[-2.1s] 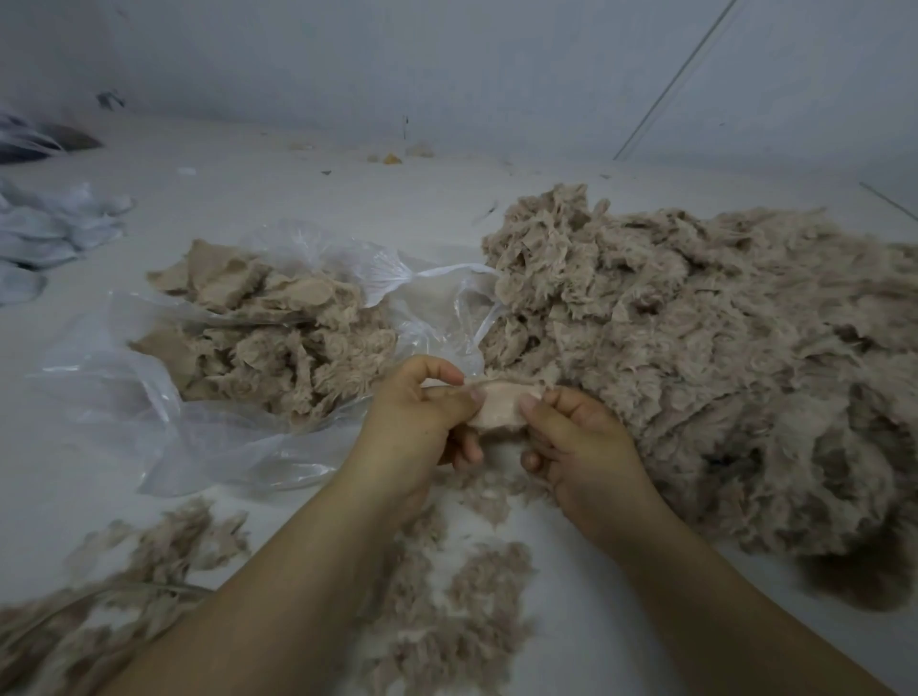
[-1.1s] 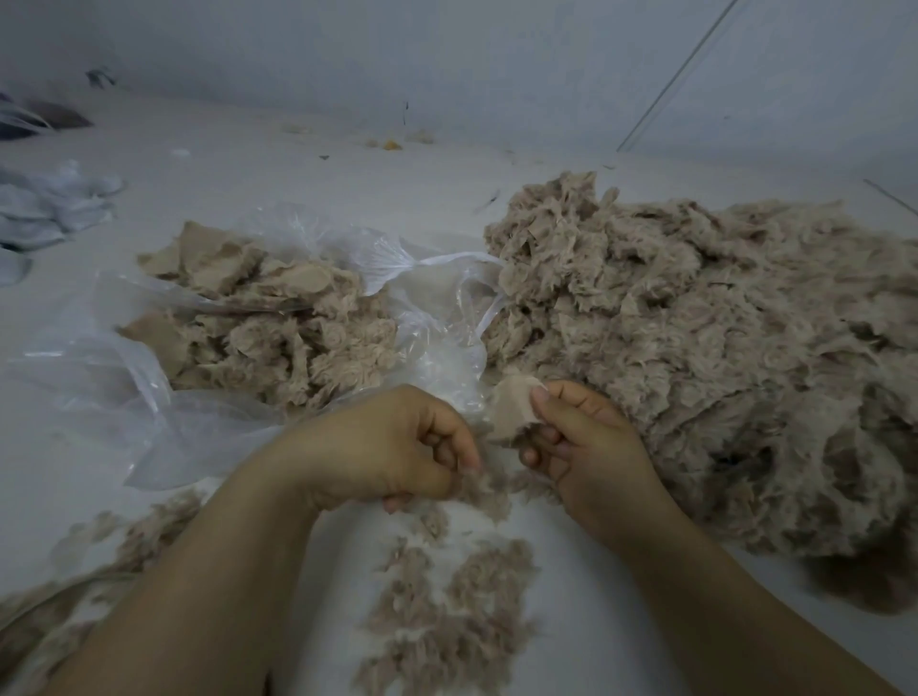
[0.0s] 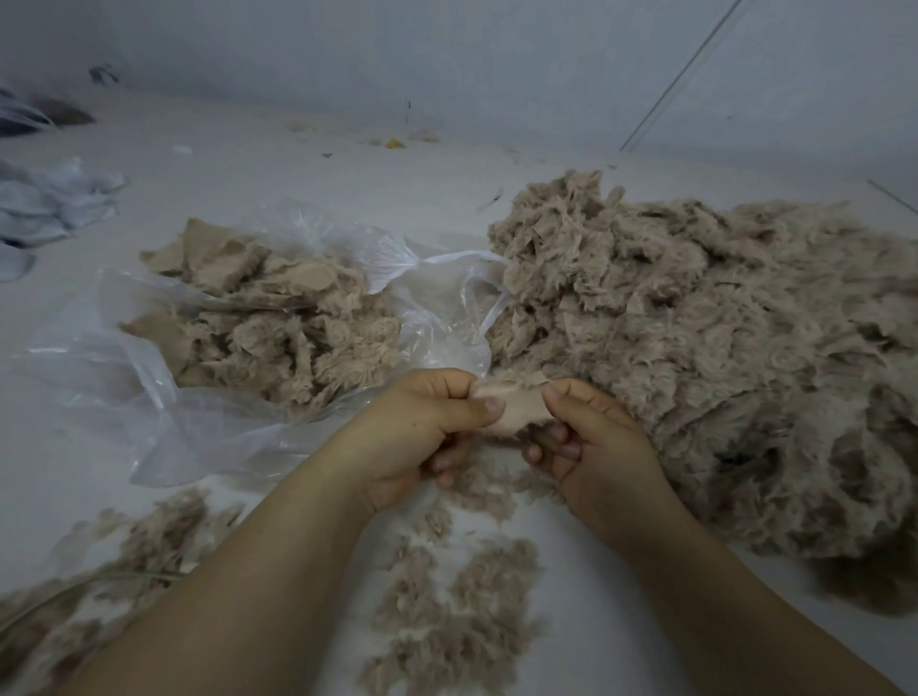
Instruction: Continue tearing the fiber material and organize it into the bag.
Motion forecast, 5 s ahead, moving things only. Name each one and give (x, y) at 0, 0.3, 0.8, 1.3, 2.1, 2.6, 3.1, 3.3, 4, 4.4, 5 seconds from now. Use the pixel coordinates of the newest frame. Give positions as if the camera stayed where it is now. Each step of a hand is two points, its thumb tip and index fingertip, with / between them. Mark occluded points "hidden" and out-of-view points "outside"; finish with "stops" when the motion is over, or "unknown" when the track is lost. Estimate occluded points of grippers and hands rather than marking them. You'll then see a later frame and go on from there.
small beige fiber scrap: (514, 406) (507, 394) (377, 338) stops
smooth rounded beige fiber piece: hidden hidden hidden hidden (513, 364) (509, 377) (515, 406) (506, 410) (509, 406) (514, 411) (519, 429)
left hand: (500, 408)/(495, 419) (474, 365)/(455, 400) (481, 365)/(489, 389) (504, 367)/(525, 362) (525, 349)/(491, 380) (514, 386)/(504, 405) (507, 420)/(500, 408) (496, 413)/(512, 407) (507, 372)/(513, 385) (536, 359)/(521, 363) (482, 337)/(490, 347)
right hand: (540, 389)/(526, 402) (546, 381)/(529, 398) (543, 389)/(528, 400) (542, 386)/(531, 402) (526, 386)/(518, 401) (540, 381)/(521, 360) (537, 383)/(511, 370) (534, 386)/(505, 381) (514, 397)/(511, 407) (511, 407)/(517, 416) (516, 423)/(549, 444)

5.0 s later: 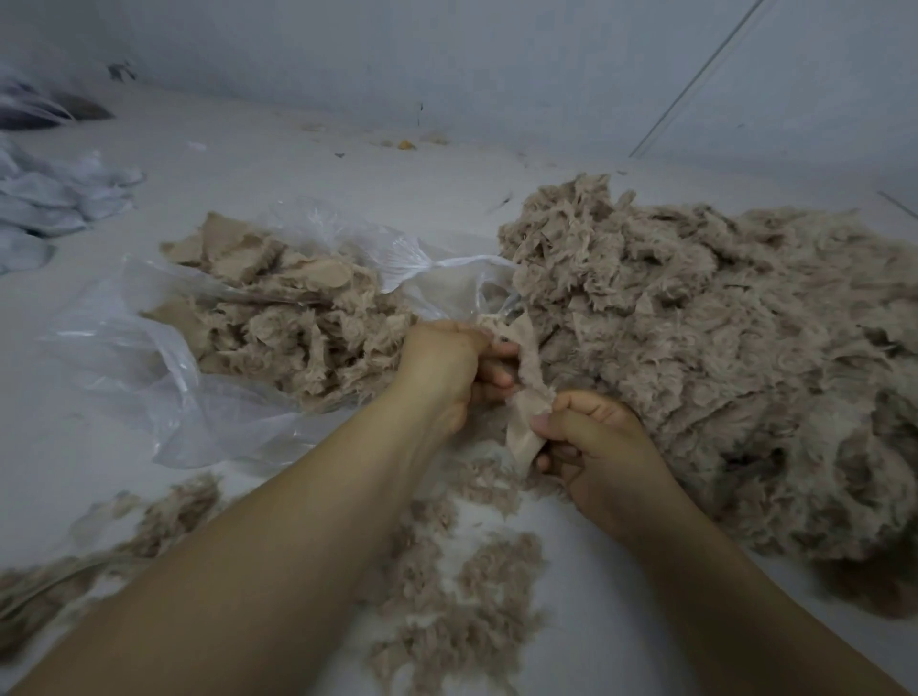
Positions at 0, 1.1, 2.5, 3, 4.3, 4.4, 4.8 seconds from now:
smooth rounded beige fiber piece: (526, 425) (529, 434) (514, 408) (508, 437) (513, 432) (505, 423) (338, 279)
left hand: (491, 334)/(499, 345) (486, 336)/(494, 338) (534, 457)/(526, 462) (520, 410)/(493, 421) (524, 397)/(500, 433) (509, 387)/(495, 415) (449, 340)/(442, 336)
right hand: (523, 419)/(556, 439) (532, 416)/(554, 440) (535, 391)/(512, 411) (516, 412)/(521, 429) (521, 397)/(505, 417) (514, 407)/(504, 425) (519, 405)/(506, 409)

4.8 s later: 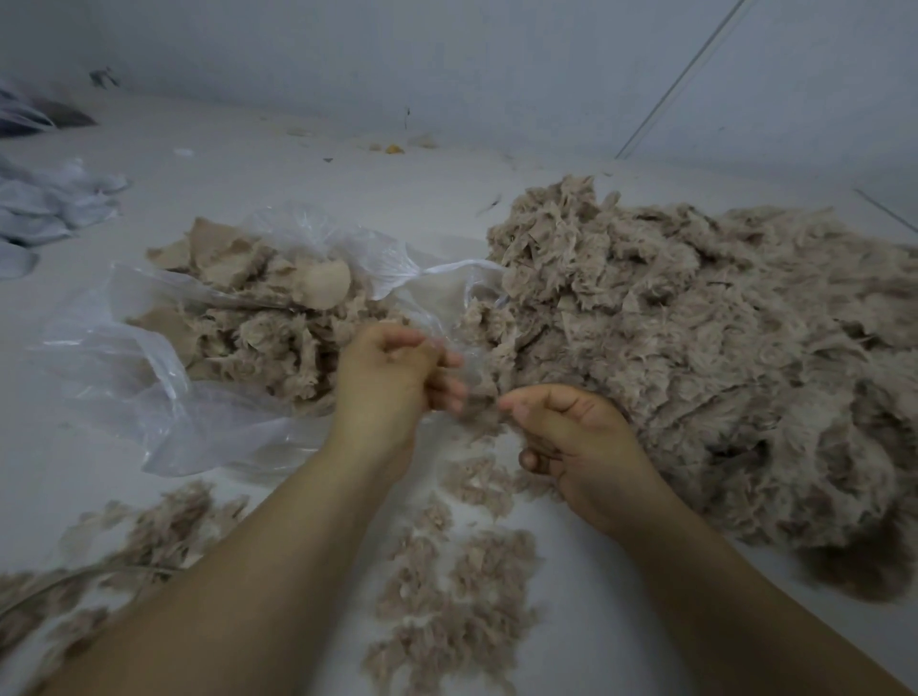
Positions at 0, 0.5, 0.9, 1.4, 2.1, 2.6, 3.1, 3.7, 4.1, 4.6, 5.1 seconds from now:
flat ragged beige fiber piece: hidden hidden (517, 421) (509, 398) (505, 409) (504, 401) (510, 410) (505, 403) (338, 278) stops
left hand: (440, 341)/(433, 337) (498, 371)/(510, 367) (543, 418)/(530, 427) (500, 383)/(496, 398) (499, 386)/(502, 407) (517, 389)/(497, 414) (510, 463)/(493, 457) (488, 369)/(480, 416) (477, 369)/(481, 372) (487, 397)/(510, 389) (446, 363)/(460, 361)
right hand: (510, 404)/(498, 409) (524, 386)/(522, 410) (521, 378)/(514, 411) (526, 381)/(522, 401) (513, 388)/(504, 413) (524, 390)/(524, 414) (526, 386)/(515, 408) (512, 395)/(499, 405) (531, 373)/(524, 416) (521, 378)/(520, 416) (552, 355)/(533, 400)

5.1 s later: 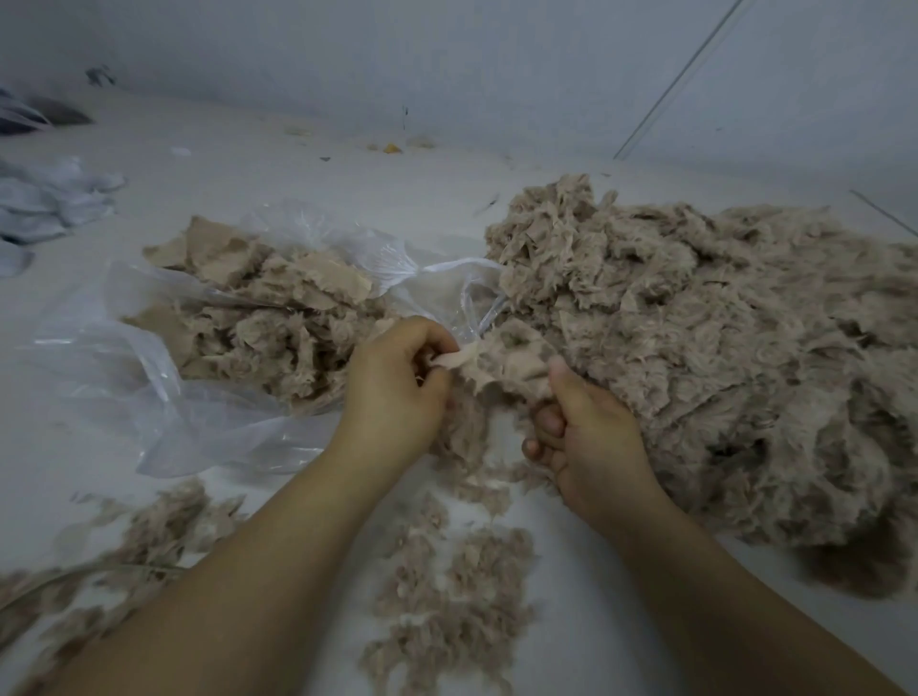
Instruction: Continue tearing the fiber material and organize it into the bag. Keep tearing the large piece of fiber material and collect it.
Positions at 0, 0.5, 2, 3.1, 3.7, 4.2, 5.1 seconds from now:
fluffy beige fiber clump: (505, 363) (507, 401) (509, 413) (510, 398) (518, 395) (512, 395) (321, 239)
left hand: (443, 361)/(457, 360) (517, 404)/(521, 397) (453, 357)/(445, 378) (467, 378)/(473, 377) (509, 407)/(495, 400) (476, 363)/(477, 386) (467, 376)/(478, 374)
right hand: (549, 354)/(530, 399) (517, 389)/(521, 418) (512, 401)/(513, 412) (526, 390)/(511, 387) (530, 392)/(511, 387) (528, 384)/(509, 392) (521, 388)/(494, 386)

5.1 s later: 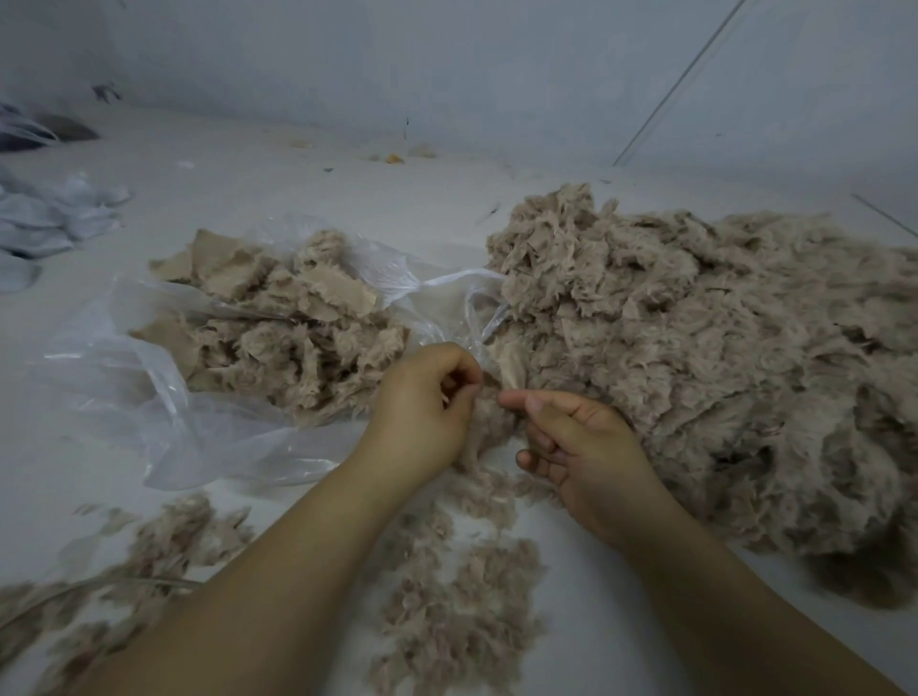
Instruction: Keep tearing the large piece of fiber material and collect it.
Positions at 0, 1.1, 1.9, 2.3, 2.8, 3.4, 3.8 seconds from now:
frayed beige fiber piece: hidden (505, 400) (521, 415) (506, 411) (520, 403) (515, 401) (515, 418)
left hand: (470, 385)/(482, 383) (483, 401)/(507, 387) (512, 401)/(501, 400) (460, 371)/(463, 379) (461, 371)/(449, 388) (491, 434)/(469, 451) (517, 457)/(511, 445)
right hand: (525, 397)/(497, 396) (539, 382)/(513, 415) (505, 401)/(495, 417) (528, 401)/(536, 425) (534, 393)/(541, 422) (535, 394)/(535, 417) (505, 407)/(526, 448)

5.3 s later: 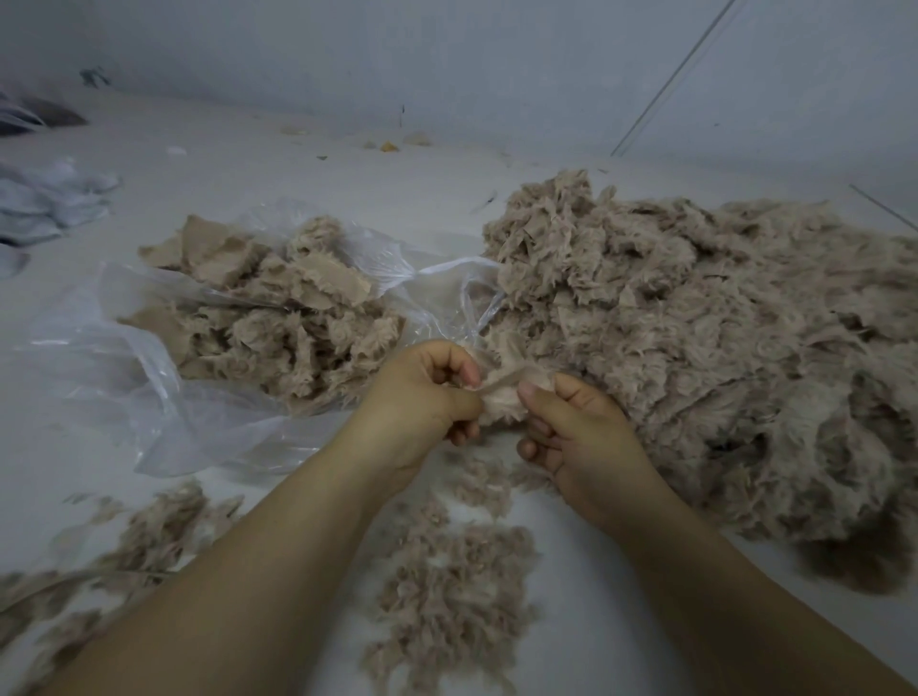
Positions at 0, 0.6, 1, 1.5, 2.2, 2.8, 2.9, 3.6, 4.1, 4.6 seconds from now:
frayed beige fiber piece: (509, 393) (523, 397) (512, 403) (511, 398) (337, 285) stops
crumpled beige fiber tuft: hidden hidden hidden hidden hidden (492, 402) (490, 402) (503, 387) (519, 389) (509, 371)
left hand: (470, 411)/(471, 391) (502, 374)/(488, 385) (497, 433)/(498, 387) (489, 395)/(469, 416) (476, 381)/(486, 385) (495, 402)/(487, 388) (496, 401)/(485, 393) (491, 370)/(488, 382) (506, 374)/(500, 384) (479, 363)/(475, 372)
right hand: (514, 386)/(510, 396) (498, 404)/(491, 393) (524, 376)/(504, 389) (531, 371)/(504, 385) (527, 376)/(500, 381) (522, 383)/(499, 374) (522, 383)/(499, 376) (515, 395)/(507, 363) (523, 385)/(510, 386) (529, 377)/(515, 385)

